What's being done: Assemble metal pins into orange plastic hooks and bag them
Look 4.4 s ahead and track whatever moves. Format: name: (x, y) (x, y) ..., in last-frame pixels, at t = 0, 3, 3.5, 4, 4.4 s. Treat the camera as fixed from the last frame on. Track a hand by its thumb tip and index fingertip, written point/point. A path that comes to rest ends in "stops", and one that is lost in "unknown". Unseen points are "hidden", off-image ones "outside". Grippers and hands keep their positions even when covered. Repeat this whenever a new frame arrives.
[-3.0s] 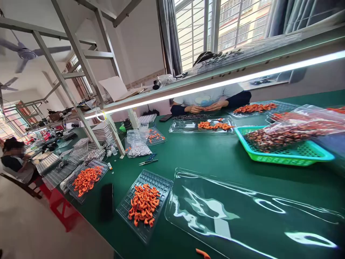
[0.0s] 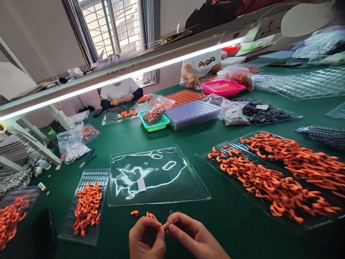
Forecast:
small clear zip bag with white label: hidden (179, 110) (175, 110) (170, 152) (171, 156)
thin metal pin: (167, 229) hidden hidden (151, 222) (160, 238)
right hand: (169, 224)/(168, 232) (187, 160)/(187, 162) (175, 111)/(176, 110) (189, 163)/(190, 164) (159, 233)/(161, 242)

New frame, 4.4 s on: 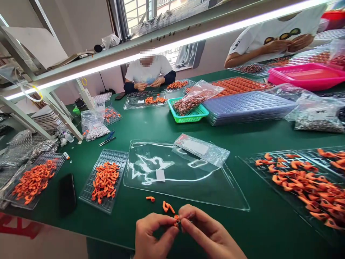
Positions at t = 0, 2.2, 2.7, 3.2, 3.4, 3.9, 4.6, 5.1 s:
thin metal pin: (178, 224) (180, 223) (181, 224) (176, 224) (175, 224) (172, 225) (184, 240) (181, 249)
left hand: (176, 228)/(179, 225) (171, 224)/(174, 225) (172, 229)/(176, 229) (170, 227)/(174, 230) (171, 227)/(174, 229) (169, 228)/(172, 230) (181, 249)/(181, 251) (184, 255)/outside

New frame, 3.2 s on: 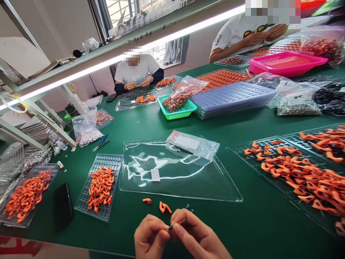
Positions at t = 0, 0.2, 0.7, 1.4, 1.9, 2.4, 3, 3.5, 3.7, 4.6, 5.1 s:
small clear zip bag with white label: (192, 145) (192, 145) (192, 145) (192, 145) (192, 145) (192, 145) (187, 141) (182, 151) (179, 153) (166, 171) (159, 168)
thin metal pin: (172, 227) (172, 227) (169, 228) (180, 243) (178, 254) (169, 237) (130, 204) stops
left hand: (165, 232)/(170, 234) (166, 232)/(169, 233) (165, 232)/(169, 234) (177, 255)/(178, 257) outside (165, 242)/(168, 250) (132, 210)/(129, 211) (182, 165)/(171, 159) (182, 168)/(170, 158) (139, 155)/(148, 151) (146, 159)/(155, 159)
right hand: (174, 222)/(174, 235) (175, 221)/(175, 233) (173, 221)/(175, 233) (173, 237)/(184, 251) (174, 249)/(184, 255) (165, 232)/(172, 245) (202, 147)/(203, 146) (181, 165)/(184, 166) (183, 166)/(184, 169) (182, 184)/(162, 175) (166, 176)/(157, 178)

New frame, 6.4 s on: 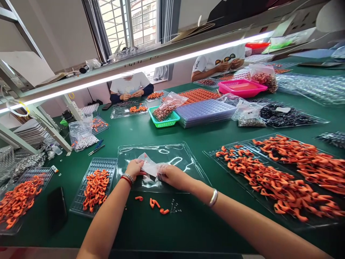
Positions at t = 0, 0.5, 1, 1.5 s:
small clear zip bag with white label: (151, 166) (149, 168) (145, 161) (145, 161)
left hand: (145, 160)/(146, 162) (141, 157)/(140, 158) (158, 186)/(160, 187) (165, 212)/(168, 213)
right hand: (154, 177)/(156, 177) (177, 188)/(177, 191) (190, 199)/(182, 201) (186, 209)/(176, 212)

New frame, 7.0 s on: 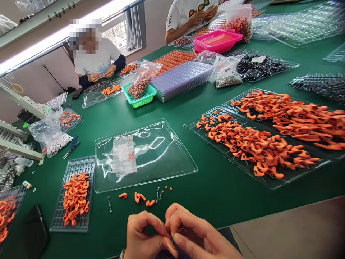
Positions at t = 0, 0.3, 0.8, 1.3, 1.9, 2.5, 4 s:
thin metal pin: (172, 241) (172, 241) (168, 233) (159, 229) (121, 209) stops
thin metal pin: (161, 196) (161, 196) (161, 196) (161, 196) (158, 196) (161, 208) (201, 193)
left hand: (178, 245)/(163, 237) (176, 242)/(166, 240) (171, 239)/(170, 237) (161, 233)/(163, 234) (115, 213)/(115, 212) (165, 216)/(167, 219) (164, 187)/(170, 188)
right hand: (174, 231)/(179, 248) (174, 231)/(180, 248) (171, 226)/(173, 241) (160, 225)/(160, 235) (167, 191)/(161, 200) (165, 208)/(157, 209) (202, 193)/(201, 199)

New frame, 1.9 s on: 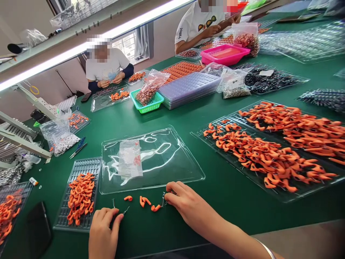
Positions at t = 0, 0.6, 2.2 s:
thin metal pin: (164, 200) (169, 210) (210, 198)
left hand: (120, 214)/(120, 213) (172, 220)/(173, 224) (170, 192)/(176, 193)
right hand: (174, 196)/(166, 205) (172, 211)/(164, 212) (211, 199)/(209, 206)

